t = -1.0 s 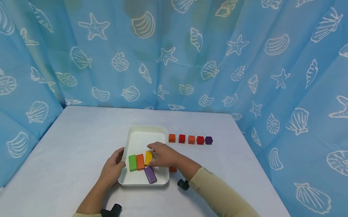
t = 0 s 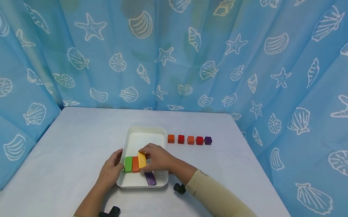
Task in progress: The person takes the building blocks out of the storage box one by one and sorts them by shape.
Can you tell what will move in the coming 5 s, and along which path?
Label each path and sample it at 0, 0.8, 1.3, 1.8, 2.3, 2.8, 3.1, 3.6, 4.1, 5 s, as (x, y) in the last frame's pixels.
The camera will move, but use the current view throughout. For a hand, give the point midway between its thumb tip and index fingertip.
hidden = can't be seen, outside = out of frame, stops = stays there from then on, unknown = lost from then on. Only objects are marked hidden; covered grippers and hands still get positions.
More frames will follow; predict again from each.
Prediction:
yellow rectangular block: (142, 160) (173, 159) (185, 163) stops
orange rectangular block: (135, 164) (135, 164) (135, 164) (135, 164) (135, 164) (135, 164) (135, 164) (135, 164) (137, 163) (158, 156)
right hand: (144, 159) (172, 158) (183, 162) (183, 164) (184, 164) (175, 152) (155, 152) (139, 159) (141, 161) (160, 156)

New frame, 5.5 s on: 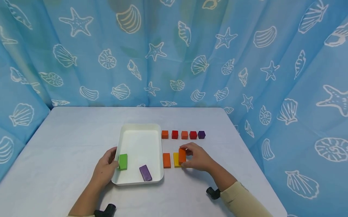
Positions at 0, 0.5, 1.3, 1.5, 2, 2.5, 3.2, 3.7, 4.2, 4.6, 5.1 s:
orange rectangular block: (182, 156) (188, 160) stops
green rectangular block: (123, 162) (123, 162) (123, 162) (123, 162) (123, 162) (123, 162) (125, 158) (141, 151) (178, 151) (197, 157) (197, 158)
right hand: (182, 154) (188, 158) (187, 155) (182, 149) (153, 143) (128, 147) (131, 158) (145, 151) (179, 152) (197, 156) (198, 157)

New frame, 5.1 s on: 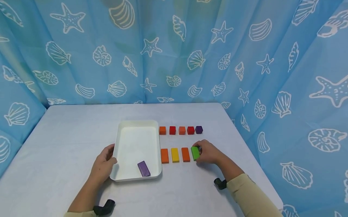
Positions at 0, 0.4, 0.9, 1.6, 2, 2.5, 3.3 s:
purple rectangular block: (144, 169) (144, 169) (144, 169) (142, 168) (141, 166) (157, 156) (203, 152)
right hand: (195, 153) (196, 153) (182, 146) (145, 165) (144, 165) (159, 156) (203, 151)

